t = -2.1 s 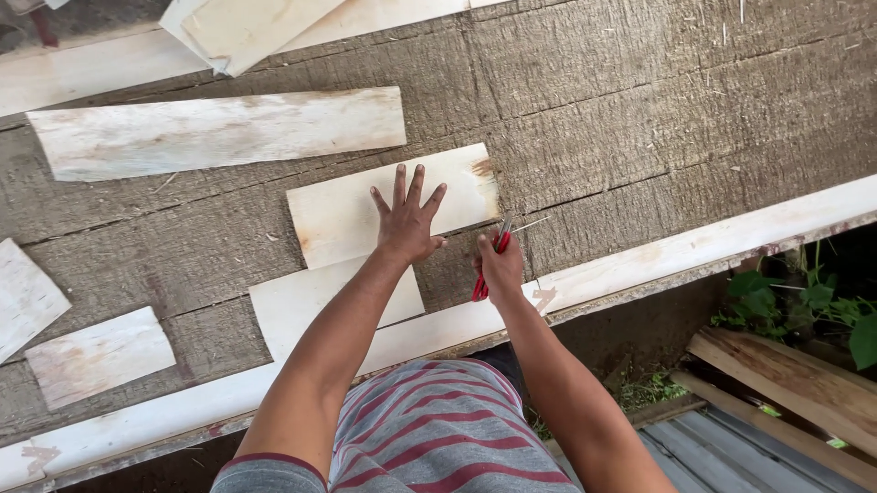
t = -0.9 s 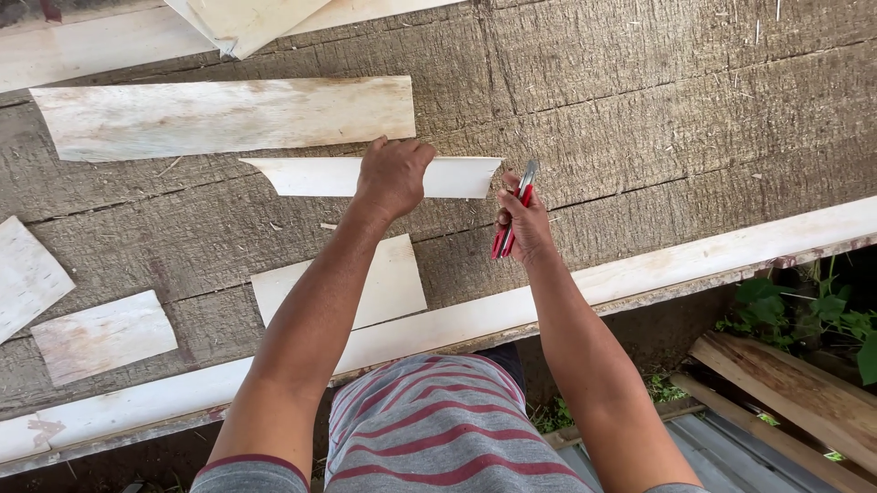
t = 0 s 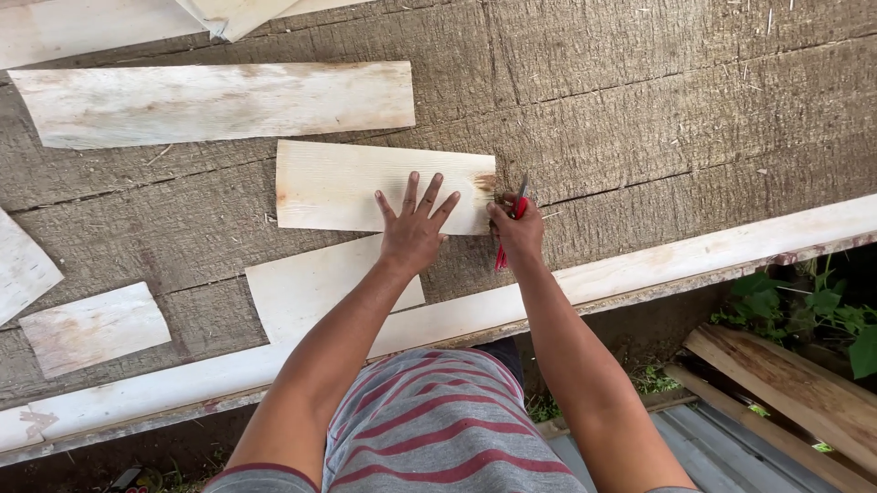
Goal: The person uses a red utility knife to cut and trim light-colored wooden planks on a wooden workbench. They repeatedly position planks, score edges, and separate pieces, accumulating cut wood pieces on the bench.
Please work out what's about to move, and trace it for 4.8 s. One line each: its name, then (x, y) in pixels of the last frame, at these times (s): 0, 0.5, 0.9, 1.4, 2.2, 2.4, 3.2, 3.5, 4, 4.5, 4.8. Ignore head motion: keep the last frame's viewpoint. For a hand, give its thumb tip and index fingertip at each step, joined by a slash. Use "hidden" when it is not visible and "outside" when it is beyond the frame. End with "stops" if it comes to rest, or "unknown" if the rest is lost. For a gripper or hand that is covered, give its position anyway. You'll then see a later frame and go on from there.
red utility knife: (513, 222) (513, 204) (517, 200) (504, 210) (498, 216) (489, 205) (483, 174) (484, 174) (479, 206) (482, 245) (482, 257)
left hand: (444, 236)/(455, 198) (447, 230)/(459, 197) (450, 246)/(458, 195) (446, 234)/(458, 196) (447, 219)/(453, 177) (461, 216)/(470, 165) (461, 211)/(464, 156) (456, 215)/(463, 156) (457, 216)/(463, 158) (458, 220)/(466, 161) (445, 231)/(457, 156)
right hand: (492, 206)/(505, 199) (483, 208)/(503, 203) (488, 202)/(506, 200) (490, 225)/(492, 195) (482, 208)/(487, 213) (466, 199)/(484, 206) (463, 171)/(481, 173) (465, 170)/(482, 171) (472, 217)/(480, 218) (471, 260)/(481, 262) (471, 266)/(482, 268)

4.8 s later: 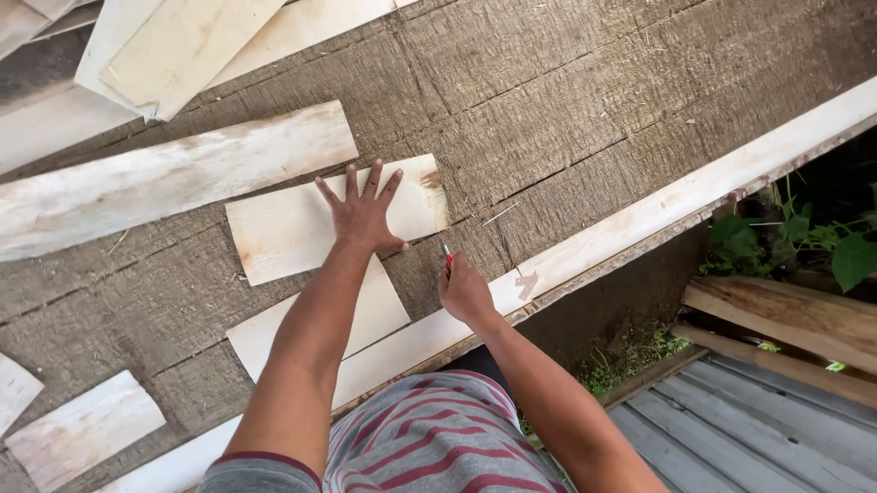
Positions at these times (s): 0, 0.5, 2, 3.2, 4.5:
red utility knife: (448, 263) (427, 242) (396, 171) (409, 200) (433, 243)
cream wood sheet with orange-stained end: (338, 219) (315, 227) stops
left hand: (406, 247)/(399, 175) (399, 227)/(373, 179) stops
right hand: (440, 274)/(451, 274) (412, 252)/(427, 248) (387, 183)/(403, 179) (400, 213)/(412, 211) (421, 254)/(437, 251)

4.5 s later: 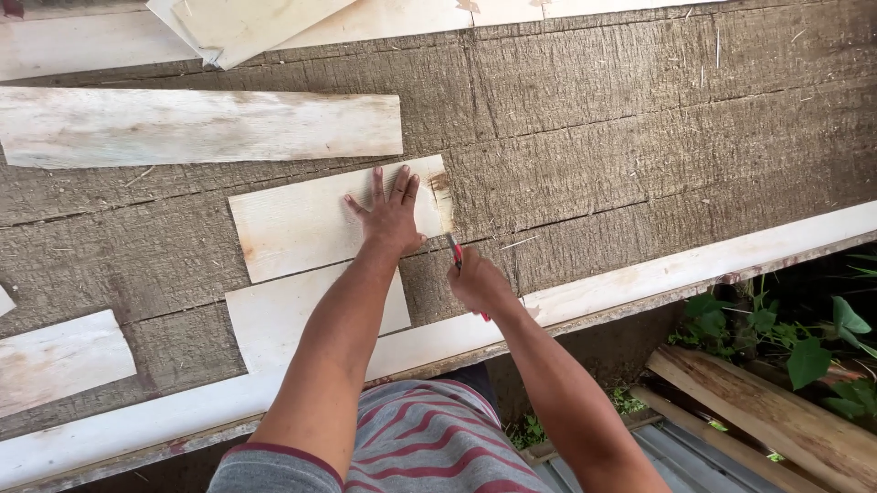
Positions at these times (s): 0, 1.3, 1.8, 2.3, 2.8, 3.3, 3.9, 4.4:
red utility knife: (460, 262) (440, 188) (441, 194) (450, 223) (452, 240) (455, 252) (458, 263) (445, 193)
right hand: (447, 270)/(460, 271) (430, 194)/(442, 195) (429, 204)/(441, 204) (440, 234)/(448, 235) (444, 253)/(453, 253) (443, 268)/(454, 267) (448, 277)/(461, 276) (433, 202)/(447, 203)

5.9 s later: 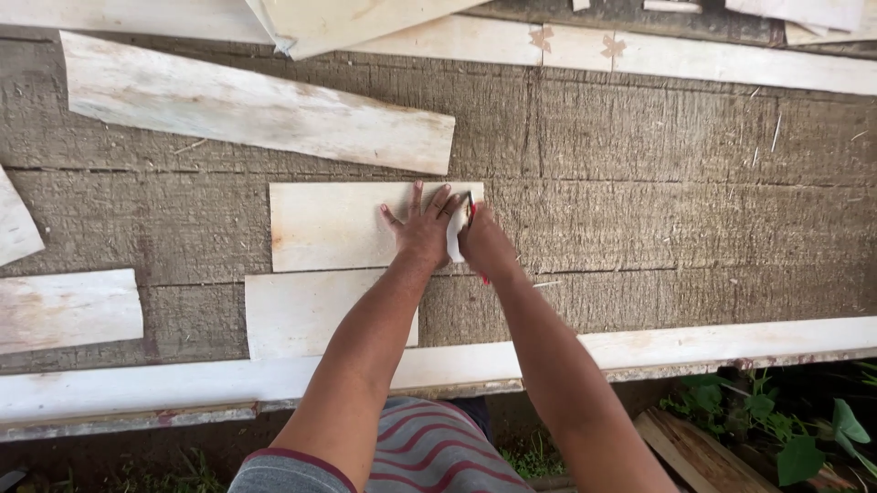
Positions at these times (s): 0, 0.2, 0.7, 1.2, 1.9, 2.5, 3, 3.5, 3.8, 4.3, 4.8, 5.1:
red utility knife: (474, 219) (476, 234) (494, 251) (481, 200) (457, 211) (461, 231) (502, 249) (505, 237) (499, 227) (477, 215) (456, 210) (453, 206)
cream wood sheet with orange-stained end: (377, 225) (377, 225) (372, 224) (356, 226) (354, 226) stops
small knotted wood offcut: hidden hidden (478, 226) (462, 206) hidden hidden (469, 226) (476, 215) (477, 207) (466, 199) (478, 204) (478, 204)
left hand: (443, 260)/(456, 199) (440, 262)/(457, 199) (446, 260)/(455, 198) (421, 269)/(439, 202) (423, 274)/(439, 203) (422, 271)/(437, 202) (448, 206)/(451, 181) (455, 205)/(449, 187) (461, 201)/(455, 196) (438, 202)/(438, 187) (439, 219)/(442, 191) (438, 219)/(444, 189)
right hand: (462, 231)/(472, 231) (460, 243)/(469, 242) (473, 255)/(488, 254) (459, 207)/(483, 202) (445, 224)/(462, 220) (454, 251)/(464, 243) (480, 256)/(502, 254) (488, 239)/(499, 238) (476, 225)/(491, 225) (458, 211)/(472, 216) (444, 223)/(461, 217) (446, 227)/(456, 217)

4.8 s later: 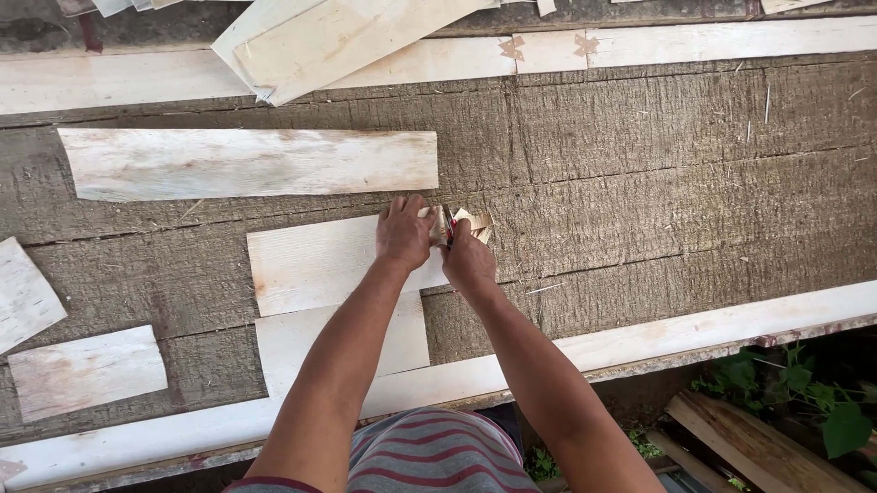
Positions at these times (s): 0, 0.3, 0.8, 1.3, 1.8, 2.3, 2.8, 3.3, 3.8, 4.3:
red utility knife: (451, 233) (447, 228) (489, 255) (486, 222) (501, 219) (475, 138) outside (484, 215) (473, 259) (499, 277)
cream wood sheet with orange-stained end: (349, 260) (348, 259) (351, 261) (350, 261) (351, 260) (351, 260) (351, 260) (351, 260) (356, 254) (382, 246)
small knotted wood offcut: (473, 223) (473, 223) (471, 223) (464, 221) (466, 202) (445, 124) outside hidden hidden hidden
left hand: (436, 241)/(436, 214) (435, 242)/(437, 212) (437, 225)/(435, 208) (451, 200)/(446, 205) (458, 201)/(455, 200) (445, 121)/(440, 118) (430, 4)/outside (282, 213)/(276, 205) (224, 267)/(253, 263) (213, 283)/(245, 263)
right hand: (440, 247)/(456, 239) (444, 250)/(452, 239) (476, 256)/(487, 257) (466, 230)/(484, 229) (476, 210)/(500, 209) (446, 128)/(465, 122) outside (464, 215)/(478, 199) (452, 259)/(463, 248) (481, 273)/(494, 257)

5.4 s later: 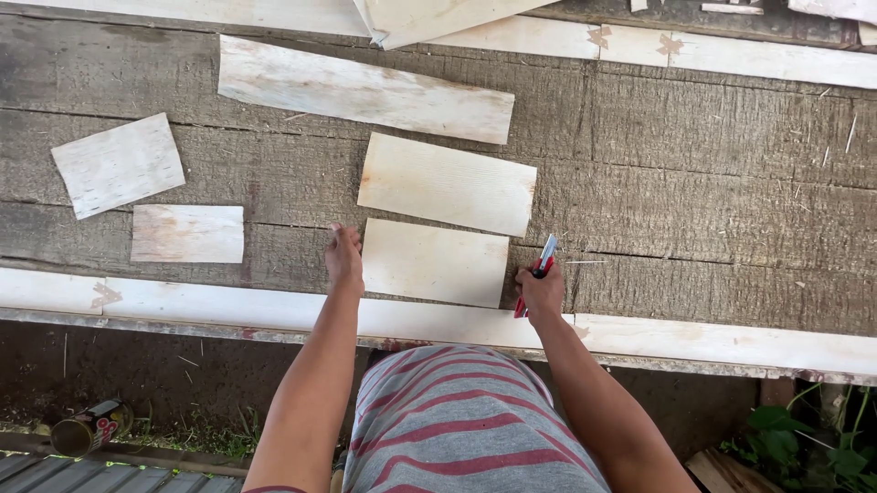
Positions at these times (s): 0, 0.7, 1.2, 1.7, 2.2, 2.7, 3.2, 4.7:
red utility knife: (537, 273) (516, 250) (540, 230) (501, 229) (406, 214) (422, 155) (433, 150) (468, 194)
cream wood sheet with orange-stained end: (447, 183) (447, 183) (448, 183) (426, 195) (313, 182) (294, 181) stops
plain pale rectangular wood sheet: (434, 263) (424, 258) (429, 258) (418, 264) (323, 252) (309, 256) stops
long whitish tapered wood plank: (363, 92) (363, 92) (363, 92) (363, 92) (363, 92) (347, 83) (379, 101) (441, 143)
left hand: (334, 222)/(355, 227) (335, 227)/(347, 235) (388, 191)/(357, 186) (357, 210)/(337, 214) (250, 190)/(221, 198) (322, 90)/(311, 41) (363, 85)/(351, 80) (438, 163)/(441, 131)
right hand: (518, 273)/(530, 268) (500, 247)/(507, 245) (526, 226)/(535, 227) (485, 240)/(499, 236) (392, 218)/(408, 219) (406, 140)/(428, 141) (429, 125)/(445, 130) (467, 176)/(472, 181)

